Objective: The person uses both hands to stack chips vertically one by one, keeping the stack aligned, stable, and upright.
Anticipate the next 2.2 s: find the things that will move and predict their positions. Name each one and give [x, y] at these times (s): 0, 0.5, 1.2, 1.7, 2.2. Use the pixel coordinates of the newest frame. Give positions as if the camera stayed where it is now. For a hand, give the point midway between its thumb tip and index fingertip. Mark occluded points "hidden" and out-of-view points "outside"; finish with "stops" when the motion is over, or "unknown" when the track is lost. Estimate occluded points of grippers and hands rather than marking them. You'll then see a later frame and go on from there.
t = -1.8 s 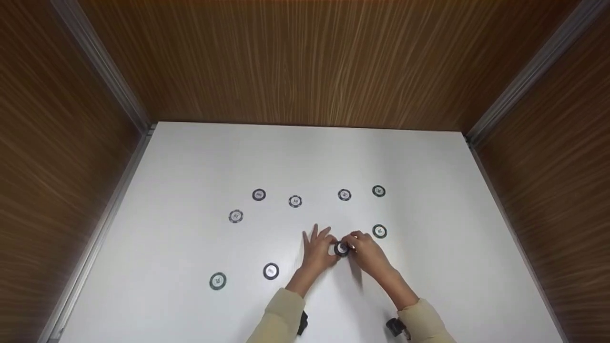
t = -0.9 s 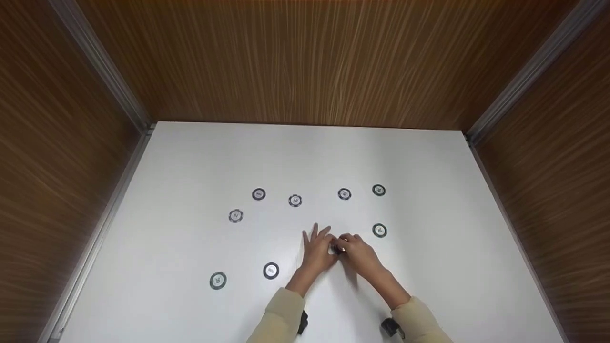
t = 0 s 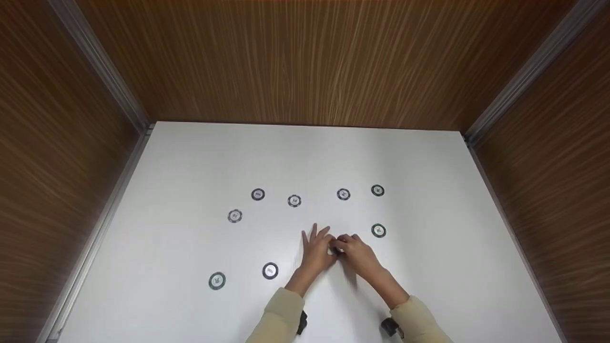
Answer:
right hand: [340, 246] [340, 246] [341, 245] [358, 232] [378, 224]

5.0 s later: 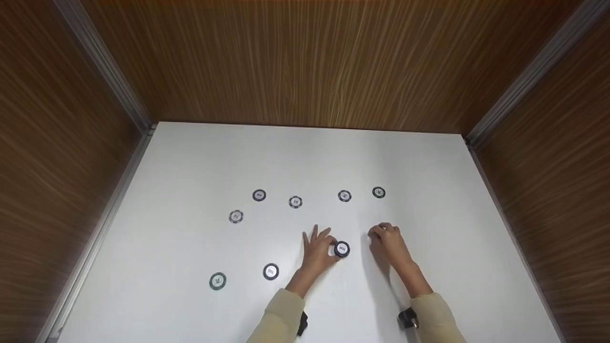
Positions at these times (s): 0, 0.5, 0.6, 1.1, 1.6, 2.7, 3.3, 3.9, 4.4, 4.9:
green poker chip: [376, 232] [373, 232] [371, 233] [362, 236] [354, 237] [342, 245] stops
right hand: [377, 232] [371, 235] [369, 236] [361, 238] [353, 240] [341, 247] stops

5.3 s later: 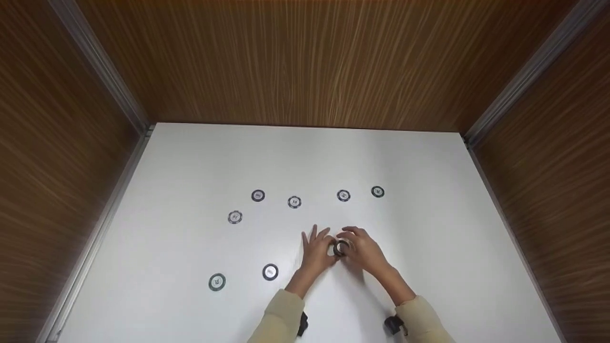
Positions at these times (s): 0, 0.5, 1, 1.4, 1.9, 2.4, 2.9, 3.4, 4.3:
dark green poker chip: [377, 191] [377, 191] [377, 191] [376, 190] [375, 197] [375, 202] [374, 203] [368, 208] [358, 222]
right hand: [344, 238] [368, 210] [381, 197] [377, 195] [378, 195] [379, 197] [376, 201] [370, 208] [359, 225]

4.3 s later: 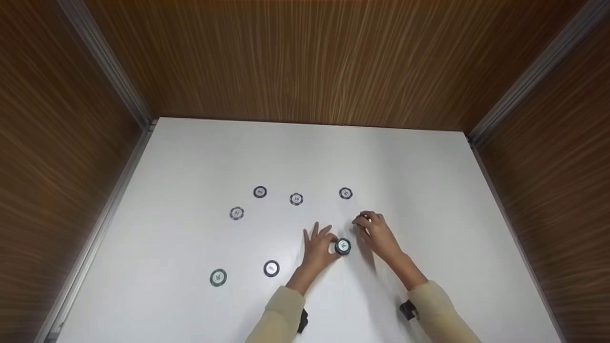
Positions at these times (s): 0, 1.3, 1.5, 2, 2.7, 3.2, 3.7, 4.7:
dark green poker chip: [360, 220] [346, 239] [344, 241] stops
right hand: [361, 223] [345, 245] [343, 247] [343, 249] [342, 246] [341, 245] [347, 243] [347, 243]

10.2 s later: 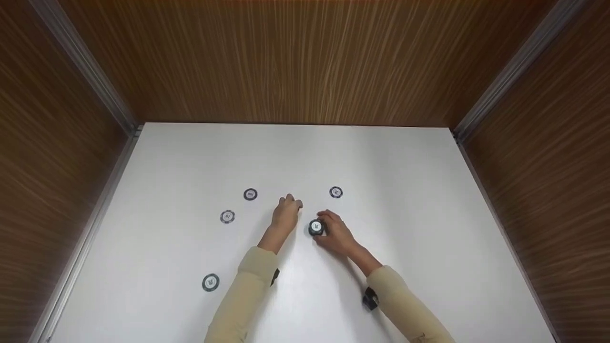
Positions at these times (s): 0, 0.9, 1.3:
gray striped poker chip: [297, 204] [306, 206] [309, 212]
left hand: [303, 207] [313, 209] [317, 214]

